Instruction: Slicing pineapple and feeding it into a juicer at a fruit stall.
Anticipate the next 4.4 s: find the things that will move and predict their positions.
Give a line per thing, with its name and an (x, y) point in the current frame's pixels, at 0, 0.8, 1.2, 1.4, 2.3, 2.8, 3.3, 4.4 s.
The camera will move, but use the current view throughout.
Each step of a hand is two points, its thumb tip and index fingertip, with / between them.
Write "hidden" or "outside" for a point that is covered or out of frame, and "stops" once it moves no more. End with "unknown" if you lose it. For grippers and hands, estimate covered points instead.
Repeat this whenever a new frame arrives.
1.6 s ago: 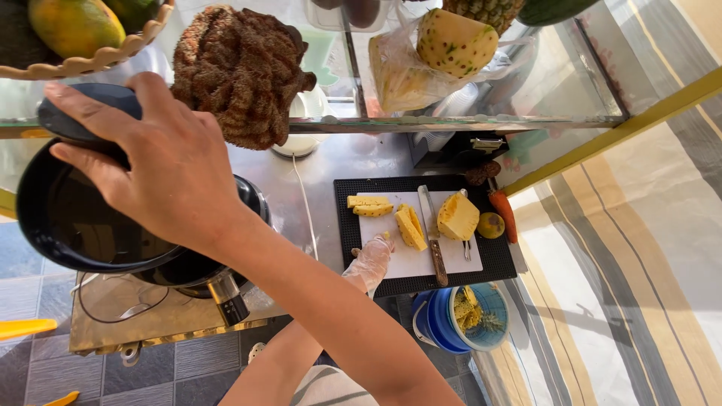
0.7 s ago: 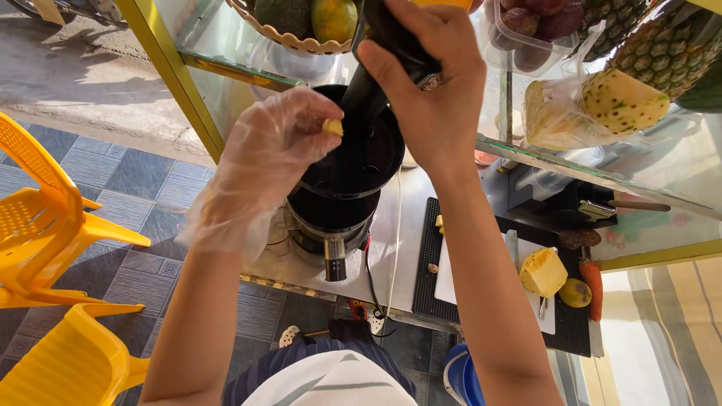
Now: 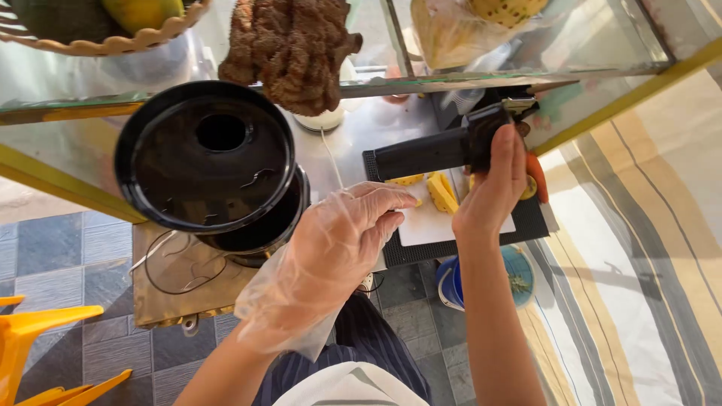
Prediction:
black juicer pusher: (446, 149) (386, 222) stops
pineapple spear: (438, 194) (433, 202) (427, 205) (415, 182) (253, 175) (128, 169) hidden hidden
pineapple spear: (406, 180) (406, 180) (406, 180) (406, 180) (406, 180) (406, 180) (398, 181) (169, 142)
pineapple spear: (384, 175) (384, 175) (384, 175) (384, 175) (384, 175) (384, 180) (383, 183) (124, 107)
left hand: (399, 216)/(407, 198) (415, 193)/(419, 178) (428, 198)/(428, 182) (438, 166)/(436, 154) (295, 93)/(284, 67) (389, 188)/(375, 162) (390, 194)/(381, 175) (154, 146)/(91, 91)
right hand: (508, 139)/(500, 122) (438, 215)/(451, 202) (445, 218)/(454, 212) (435, 199)/(435, 192) (369, 126)/(360, 109) (448, 182)/(441, 174) (443, 180)/(436, 175) (166, 113)/(187, 99)

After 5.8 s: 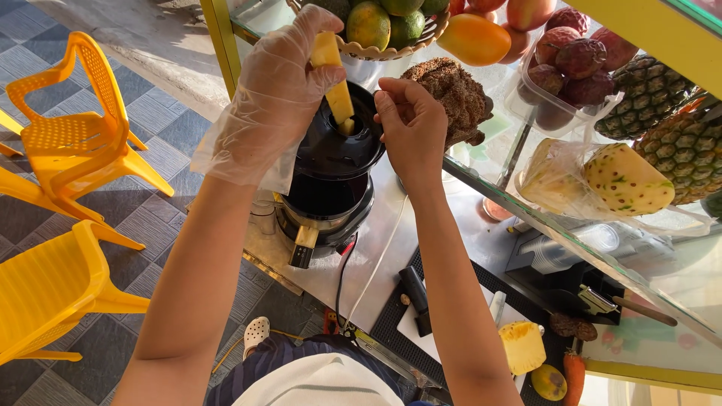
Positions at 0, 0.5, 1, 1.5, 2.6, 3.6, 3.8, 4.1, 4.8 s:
pineapple spear: (332, 77) (351, 103) (350, 85) (353, 109) (349, 126) hidden hidden hidden hidden
pineapple spear: (468, 307) (468, 307) (468, 307) (468, 307) (468, 307) (472, 315) (468, 317) (464, 305) (355, 74)
left hand: (347, 71)/(336, 24) (358, 100)/(367, 73) (361, 80)/(366, 46) (354, 106)/(368, 85) (347, 114)/(352, 103) (482, 304)/(483, 289) (479, 298)/(472, 289) (473, 295)/(469, 280) (379, 88)/(377, 44)
right hand: (379, 95)/(380, 85) (381, 99)/(381, 90) (383, 100)/(382, 90) (382, 103)/(381, 93) (386, 105)/(385, 95) (463, 337)/(459, 336) (452, 335)/(451, 331) (460, 331)/(459, 325) (401, 150)/(413, 116)

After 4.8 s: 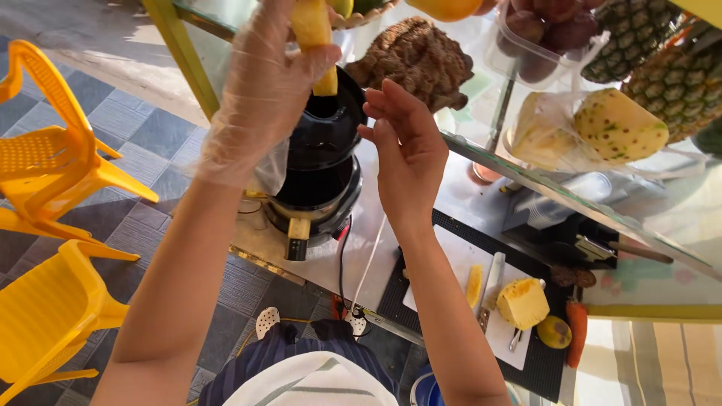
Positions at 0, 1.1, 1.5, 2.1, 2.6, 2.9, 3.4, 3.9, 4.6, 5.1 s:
pineapple spear: (474, 285) (474, 285) (474, 285) (474, 285) (474, 285) (472, 284) (478, 270) (448, 84) (320, 88) (330, 99)
left hand: (347, 57)/(336, 7) (335, 83)/(329, 78) (331, 79)/(328, 68) (389, 109)/(387, 92) (510, 235)/(510, 233) (490, 267)/(484, 249) (487, 260)/(484, 251) (451, 85)/(460, 46) (336, 80)/(332, 64) (336, 97)/(336, 94)
right hand: (382, 123)/(389, 84) (365, 109)/(367, 85) (363, 108)/(364, 85) (395, 120)/(397, 105) (533, 276)/(532, 268) (482, 296)/(478, 292) (479, 292)/(482, 286) (447, 195)/(454, 161) (389, 165)/(393, 138) (408, 171)/(413, 147)

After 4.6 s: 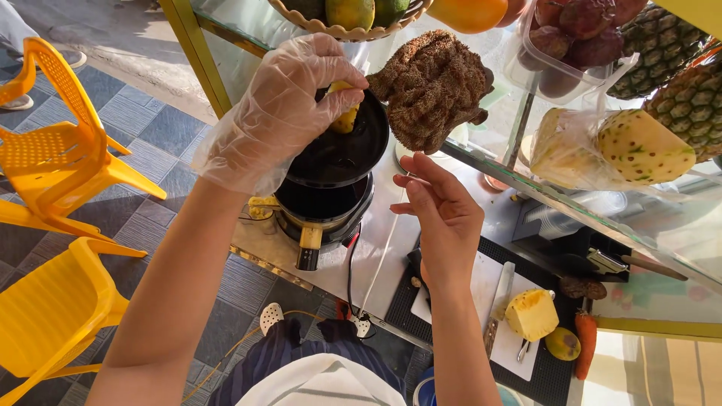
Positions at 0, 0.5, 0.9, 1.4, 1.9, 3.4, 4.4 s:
wooden-handled knife: (498, 309) (498, 309) (498, 309) (498, 309) (515, 288) (535, 315) (502, 310)
pineapple spear: (344, 107) (352, 115) (399, 125) hidden hidden hidden hidden
large peeled pineapple chunk: (531, 315) (531, 315) (531, 315) (531, 315) (526, 300) (519, 288) (520, 288)
left hand: (360, 98)/(357, 82) (358, 113)/(358, 111) (517, 218)/(513, 215) (533, 301)/(532, 293) (532, 309)/(524, 277) (501, 299)/(538, 267) (502, 296)/(535, 268)
right hand: (413, 185)/(417, 156) (430, 190)/(435, 165) (496, 248)/(497, 238) (487, 305)/(500, 303) (505, 328)/(519, 321) (525, 332)/(521, 341) (498, 316)/(494, 328)

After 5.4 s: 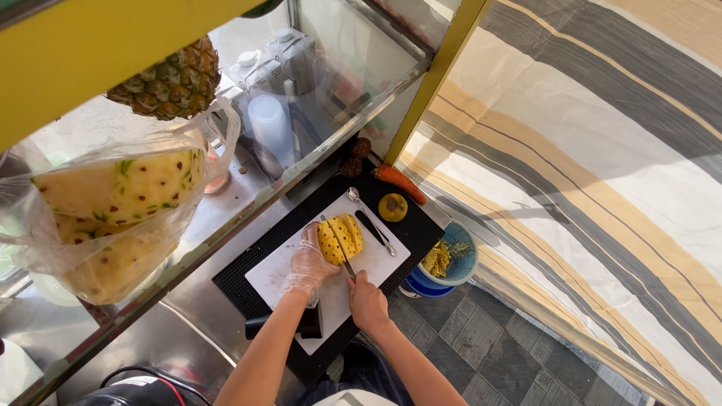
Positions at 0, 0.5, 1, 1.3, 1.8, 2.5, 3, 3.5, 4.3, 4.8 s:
wooden-handled knife: (344, 259) (346, 266) (373, 269) (367, 270) (360, 270) (359, 266) (336, 298) stops
large peeled pineapple chunk: (336, 240) (334, 261) (300, 269) stops
pineapple spear: hidden hidden (343, 242) (327, 244) (334, 248) (334, 250) (281, 314) outside outside hidden
left hand: (343, 268)/(316, 223) (347, 287)/(317, 241) (351, 253)/(339, 230) (337, 256)/(312, 241) (344, 253)/(321, 241) (341, 253)/(315, 245) (260, 338)/(217, 328) unknown
right hand: (348, 280)/(361, 284) (351, 282)/(361, 285) (380, 296)/(390, 299) (374, 291)/(383, 299) (371, 294)/(382, 296) (369, 287)/(380, 289) (293, 326)/(272, 314) outside outside outside

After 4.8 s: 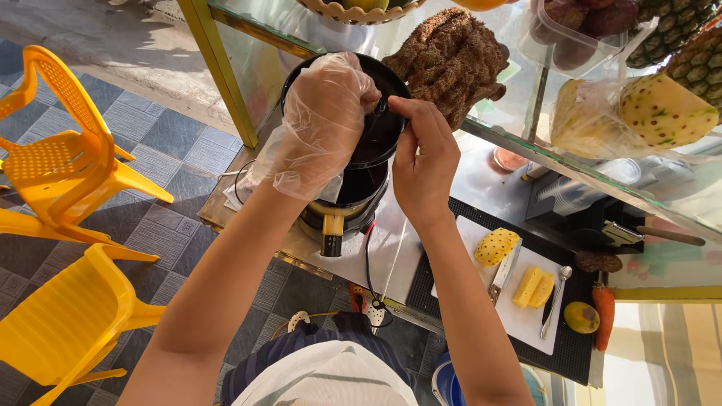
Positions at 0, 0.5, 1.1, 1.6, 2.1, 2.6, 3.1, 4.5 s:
black juicer pusher: (454, 264) (454, 264) (454, 264) (454, 264) (454, 264) (454, 264) hidden (432, 250)
pineapple spear: (541, 290) (541, 290) (541, 290) (530, 292) (541, 296) (541, 214) (345, 74) (361, 86)
left hand: (368, 97)/(372, 89) (361, 94)/(362, 97) (566, 240)/(558, 236) (509, 292)/(509, 280) (529, 293)/(523, 276) (559, 211)/(558, 189) (351, 71)/(354, 32) (360, 89)/(374, 69)
right hand: (412, 129)/(396, 101) (415, 131)/(401, 102) (542, 252)/(545, 241) (525, 297)/(535, 302) (544, 302)/(542, 306) (556, 232)/(548, 218) (388, 163)/(386, 136) (426, 262)/(449, 245)

